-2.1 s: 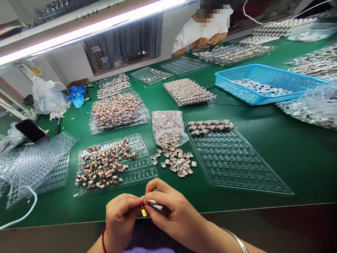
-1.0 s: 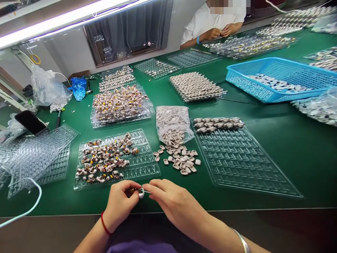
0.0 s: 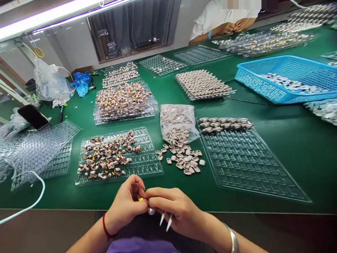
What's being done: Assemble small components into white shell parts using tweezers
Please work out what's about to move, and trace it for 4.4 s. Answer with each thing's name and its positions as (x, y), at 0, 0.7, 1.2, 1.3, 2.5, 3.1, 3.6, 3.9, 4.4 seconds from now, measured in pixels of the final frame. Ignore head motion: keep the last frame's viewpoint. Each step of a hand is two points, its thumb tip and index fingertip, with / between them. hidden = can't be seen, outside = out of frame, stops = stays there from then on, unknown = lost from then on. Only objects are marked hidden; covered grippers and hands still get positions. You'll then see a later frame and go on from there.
white-tipped tweezers: (166, 219) (182, 224) (185, 230) (186, 231) (183, 234) (166, 194) (160, 202) stops
white earbud body with yellow component: (148, 207) (159, 212) (159, 216) (159, 217) (158, 215) (146, 198) stops
left hand: (152, 208)/(144, 191) (156, 212)/(152, 208) (160, 214)/(149, 197) (160, 215)/(149, 196) (164, 218)/(152, 195) (149, 200)/(143, 197) stops
right hand: (155, 204)/(150, 215) (163, 206)/(158, 216) (163, 211)/(158, 220) (163, 212)/(159, 221) (164, 210)/(157, 218) (171, 201)/(156, 190) (168, 206)/(156, 199) stops

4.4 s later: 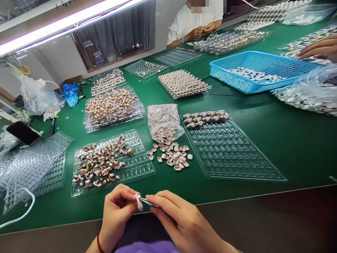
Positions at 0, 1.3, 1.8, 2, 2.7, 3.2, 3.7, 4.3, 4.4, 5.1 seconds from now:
white-tipped tweezers: (150, 203) (146, 201) (148, 199) (148, 200) (170, 170) (166, 157) (166, 163) (169, 164) (169, 165) (171, 203)
white earbud body with yellow component: (139, 202) (138, 200) (139, 200) (139, 200) (136, 196) (135, 197) (135, 196) (135, 196) (135, 196) (139, 203)
left hand: (141, 203)/(135, 204) (142, 204)/(135, 198) (143, 204)/(135, 200) (143, 203)/(135, 201) (138, 200)/(132, 195) (138, 200)/(132, 196) (137, 200)/(131, 196) (137, 200)/(130, 195) (138, 201)/(131, 196) (143, 208)/(135, 201)
right hand: (157, 206)/(145, 202) (165, 207)/(148, 201) (159, 203)/(147, 198) (159, 204)/(146, 199) (165, 173)/(157, 168) (164, 157)/(159, 155) (162, 167)/(156, 162) (165, 165)/(161, 168) (165, 165)/(162, 169) (148, 203)/(146, 201)

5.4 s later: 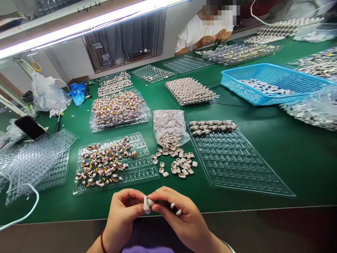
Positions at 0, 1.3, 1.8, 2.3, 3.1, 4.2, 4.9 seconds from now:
white-tipped tweezers: (175, 209) (181, 215) (180, 214) (181, 214) (180, 214) (175, 205) (186, 242)
white earbud body with yellow component: (146, 205) (151, 207) (153, 209) (154, 209) (155, 215) (162, 210) (168, 235)
small white shell cap: (151, 203) (150, 210) (150, 211) (151, 211) hidden hidden hidden
left hand: (152, 210)/(144, 201) (154, 216)/(148, 209) (153, 216)/(150, 214) (154, 217)/(150, 215) (159, 222)/(155, 224) (150, 211)/(153, 209) (164, 239)/(166, 214)
right hand: (154, 205)/(148, 203) (152, 210)/(150, 210) (153, 212)/(151, 214) (153, 213)/(153, 217) (150, 222)/(157, 230) (152, 210)/(145, 218) (166, 230)/(155, 234)

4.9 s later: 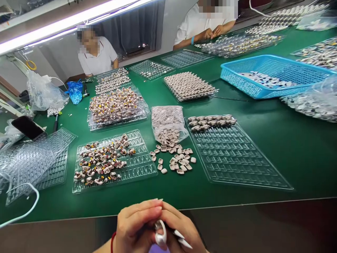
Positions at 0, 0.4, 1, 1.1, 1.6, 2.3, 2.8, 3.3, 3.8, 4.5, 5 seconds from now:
white-tipped tweezers: (182, 239) (177, 227) (171, 230) (175, 213) (171, 184) (167, 155) (157, 188) (170, 203) (177, 209) (181, 219) (183, 227)
white earbud body with yellow component: (161, 235) (155, 212) (156, 213) (160, 198) (211, 124) (214, 128) stops
white earbud body with yellow component: (124, 137) (124, 137) (124, 137) (124, 137) (124, 137) (122, 136) (138, 184) (145, 201) (146, 202) (148, 207) (148, 210)
left hand: (160, 236)/(162, 211) (156, 220)/(150, 215) (150, 200)/(152, 213) (146, 196)/(149, 199) (136, 190)/(138, 189) (127, 133)/(126, 131) (137, 174)/(142, 174) (144, 203)/(146, 197) (148, 206)/(149, 197) (148, 211)/(153, 199) (143, 208)/(155, 199)
right hand: (163, 227)/(151, 231) (161, 211)/(152, 205) (158, 213)/(146, 204) (166, 194)/(158, 189) (208, 128)/(212, 122) (168, 152)/(156, 153) (154, 178)/(138, 182) (156, 196)/(145, 198) (154, 202)/(152, 202) (155, 207)/(152, 210) (158, 208)/(152, 212)

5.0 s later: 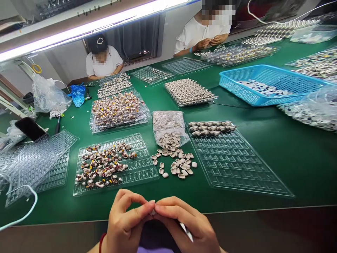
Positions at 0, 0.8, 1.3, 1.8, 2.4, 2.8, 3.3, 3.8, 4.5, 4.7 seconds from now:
white-tipped tweezers: (186, 231) (187, 226) (186, 241) (186, 236) (186, 210) (182, 214) (177, 212) (170, 204) (171, 200) (170, 200)
white earbud body with yellow component: (153, 212) (151, 214) (151, 215) (152, 221) (154, 207) (152, 202) (152, 202) (155, 205) (155, 214) (156, 213)
left hand: (146, 211)/(159, 202) (153, 219)/(146, 212) (152, 220)/(141, 209) (155, 226)/(147, 216) (151, 209)/(152, 204) (150, 205)/(149, 205) (151, 206)/(149, 207) (147, 208)/(152, 208) (146, 212)/(157, 211) (148, 213)/(160, 210)
right hand: (161, 212)/(155, 215) (158, 214)/(154, 218) (162, 217)/(152, 217) (160, 220)/(157, 230) (160, 203)/(157, 207) (155, 208)/(158, 207) (157, 206)/(153, 210) (162, 211)/(158, 213) (150, 216)/(154, 213) (147, 216)/(154, 214)

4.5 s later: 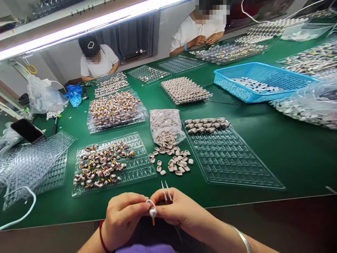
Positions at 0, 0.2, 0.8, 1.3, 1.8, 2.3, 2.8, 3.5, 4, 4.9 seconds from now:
white-tipped tweezers: (168, 197) (167, 197) (165, 202) (159, 202) (154, 202) (157, 202) (164, 206) (167, 206) (160, 204) (165, 198)
white earbud body with yellow component: (152, 211) (153, 210) (150, 207) (147, 208) (146, 207) (148, 205) (147, 203) (151, 208) (151, 207) (151, 203)
left hand: (145, 210)/(155, 208) (146, 211)/(158, 208) (147, 210)/(151, 210) (146, 211)/(149, 213) (144, 210)/(148, 210) (145, 207)/(149, 208) (144, 208)/(148, 205) (150, 213)/(151, 211) (150, 214)/(152, 213) (150, 209)/(147, 208)
right hand: (148, 214)/(152, 210) (145, 214)/(152, 212) (146, 204)/(155, 215) (150, 205)/(154, 214) (151, 202)/(151, 212) (150, 202)/(153, 213) (150, 203)/(148, 209) (150, 206)/(153, 217) (150, 202)/(157, 215) (149, 202)/(154, 207)

